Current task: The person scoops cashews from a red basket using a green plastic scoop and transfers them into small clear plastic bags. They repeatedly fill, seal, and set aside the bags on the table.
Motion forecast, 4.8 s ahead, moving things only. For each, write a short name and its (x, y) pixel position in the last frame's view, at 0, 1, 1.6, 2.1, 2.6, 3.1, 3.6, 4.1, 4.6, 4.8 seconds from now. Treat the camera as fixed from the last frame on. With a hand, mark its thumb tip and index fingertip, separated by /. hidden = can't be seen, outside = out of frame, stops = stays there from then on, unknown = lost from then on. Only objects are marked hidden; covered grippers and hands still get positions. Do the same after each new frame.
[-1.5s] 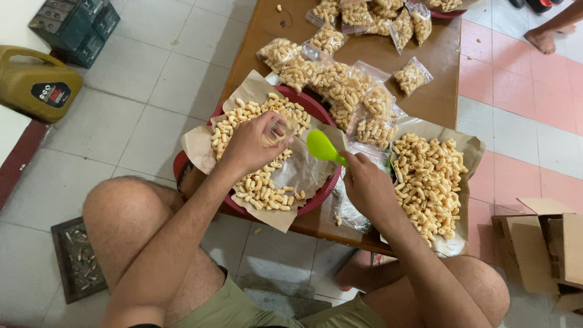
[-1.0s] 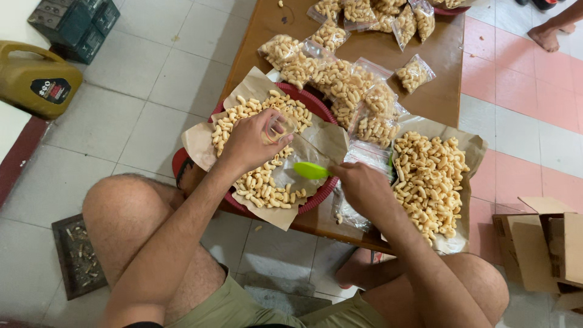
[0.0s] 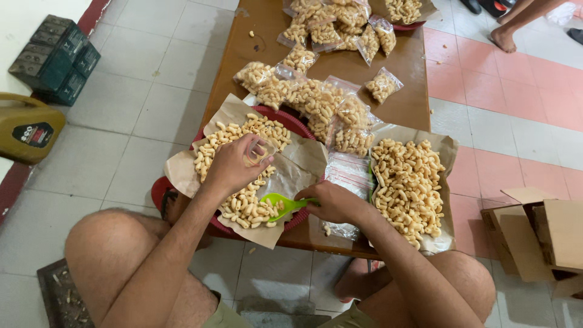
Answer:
green plastic scoop: (283, 206) (295, 133) (279, 208) (300, 158) (298, 136) (295, 192) (274, 191) (297, 134) (307, 153) (304, 181)
right hand: (308, 207)/(296, 202) (332, 165)/(318, 140) (307, 210)/(294, 204) (332, 174)/(314, 158) (334, 165)/(317, 141) (322, 199)/(312, 191) (307, 199)/(290, 187) (333, 165)/(317, 141) (339, 174)/(323, 159) (333, 188)/(319, 181)

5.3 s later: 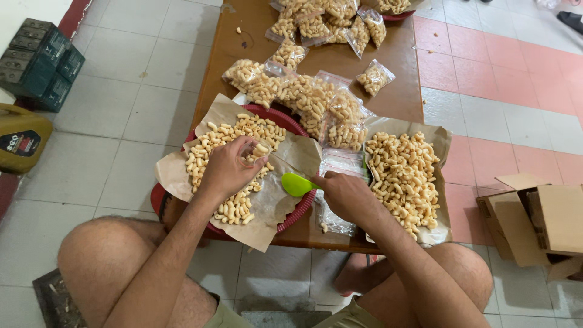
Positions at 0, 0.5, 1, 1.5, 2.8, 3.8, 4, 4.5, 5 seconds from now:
green plastic scoop: (299, 185) (292, 199) (265, 212) (293, 143) (279, 196) (282, 142) (277, 143) (270, 140) (302, 168)
left hand: (265, 164)/(258, 148) (266, 164)/(259, 148) (265, 164)/(258, 149) (261, 160)/(248, 144) (265, 153)/(252, 137) (262, 175)/(255, 145) stops
right hand: (329, 192)/(314, 184) (319, 200)/(308, 196) (292, 213)/(280, 208) (324, 168)/(312, 146) (307, 198)/(295, 195) (315, 173)/(304, 153) (316, 175)/(301, 153) (319, 170)/(298, 149) (329, 185)/(316, 172)

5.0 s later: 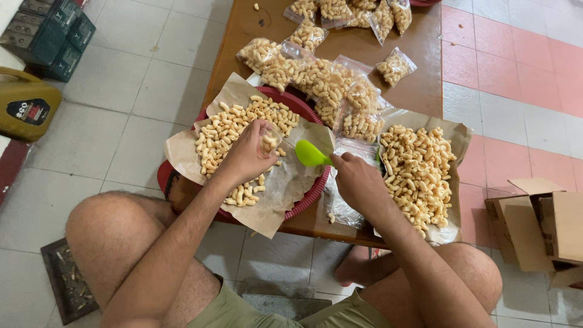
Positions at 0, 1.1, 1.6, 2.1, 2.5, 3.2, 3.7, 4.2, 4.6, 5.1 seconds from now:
green plastic scoop: (313, 155) (287, 166) (292, 172) (302, 129) (303, 120) (289, 146) (286, 123) (290, 143) (296, 142) (287, 152)
small clear zip bag: (270, 139) (260, 128) (259, 130) (264, 134) (263, 137) (259, 135) (262, 136) (259, 136) stops
left hand: (274, 160)/(270, 130) (264, 145)/(258, 128) (264, 144)/(257, 129) (265, 152)/(258, 133) (267, 151)/(259, 134) (260, 149)/(250, 134) (264, 152)/(254, 136) (262, 149)/(250, 135) stops
right hand: (340, 174)/(328, 161) (309, 179)/(304, 172) (315, 182)/(311, 176) (331, 156)/(323, 138) (336, 151)/(326, 129) (314, 165)/(307, 151) (325, 157)/(311, 132) (314, 166)/(306, 151) (323, 165)/(313, 148) (315, 173)/(304, 158)

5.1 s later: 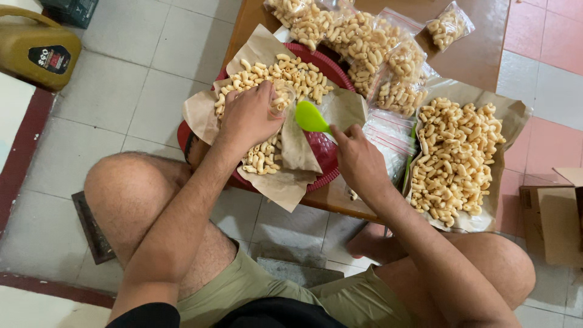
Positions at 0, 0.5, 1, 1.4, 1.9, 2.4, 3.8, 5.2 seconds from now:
green plastic scoop: (313, 120) (313, 118) (330, 98) (309, 117) (313, 106) (292, 104) (314, 93) (338, 107)
right hand: (342, 147)/(331, 129) (334, 136)/(328, 128) (355, 113)/(349, 111) (328, 130)/(321, 125) (333, 122)/(329, 116) (316, 115)/(308, 113) (333, 112)/(326, 96) (359, 144)/(351, 121)

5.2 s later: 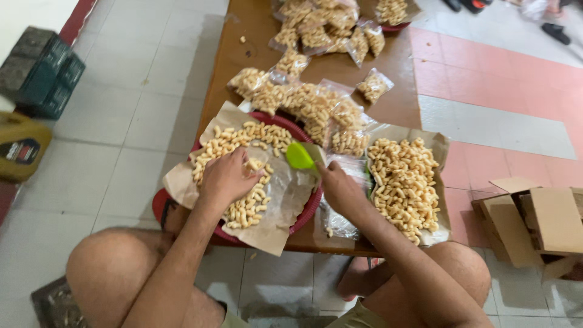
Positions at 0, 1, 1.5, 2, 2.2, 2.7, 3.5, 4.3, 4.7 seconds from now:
green plastic scoop: (302, 158) (289, 174) (282, 151) (271, 155) (285, 146) (282, 203) (291, 162) (304, 175) (272, 208)
right hand: (325, 185)/(314, 167) (321, 185)/(306, 174) (317, 175)/(301, 155) (315, 181)/(296, 160) (322, 175)/(307, 153) (310, 203)/(296, 198) (325, 177)/(312, 165) (331, 183)/(318, 174) (302, 206)/(290, 201)

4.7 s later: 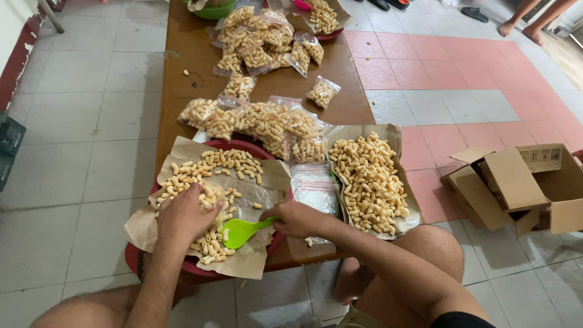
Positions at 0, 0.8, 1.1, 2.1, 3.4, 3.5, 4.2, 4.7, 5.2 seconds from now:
green plastic scoop: (243, 231) (233, 177) (256, 169) hidden hidden hidden hidden (242, 227) (242, 227)
small clear zip bag: (210, 197) (210, 197) (211, 194) (253, 193) (250, 191) (252, 193) (254, 195) (257, 204) (261, 205)
left hand: (220, 203)/(203, 196) (219, 204)/(205, 195) (219, 200)/(206, 192) (264, 210)/(245, 175) (253, 194)/(243, 176) (254, 195)/(244, 175) (257, 195)/(248, 180) (256, 197)/(250, 189) (252, 186)/(252, 193)
right hand: (273, 222)/(261, 220) (282, 186)/(262, 173) (291, 181)/(277, 167) (257, 206)/(251, 198) (263, 188)/(256, 186) (262, 191)/(258, 185) (263, 189)/(260, 186) (259, 190)/(256, 198) (266, 178)/(259, 191)

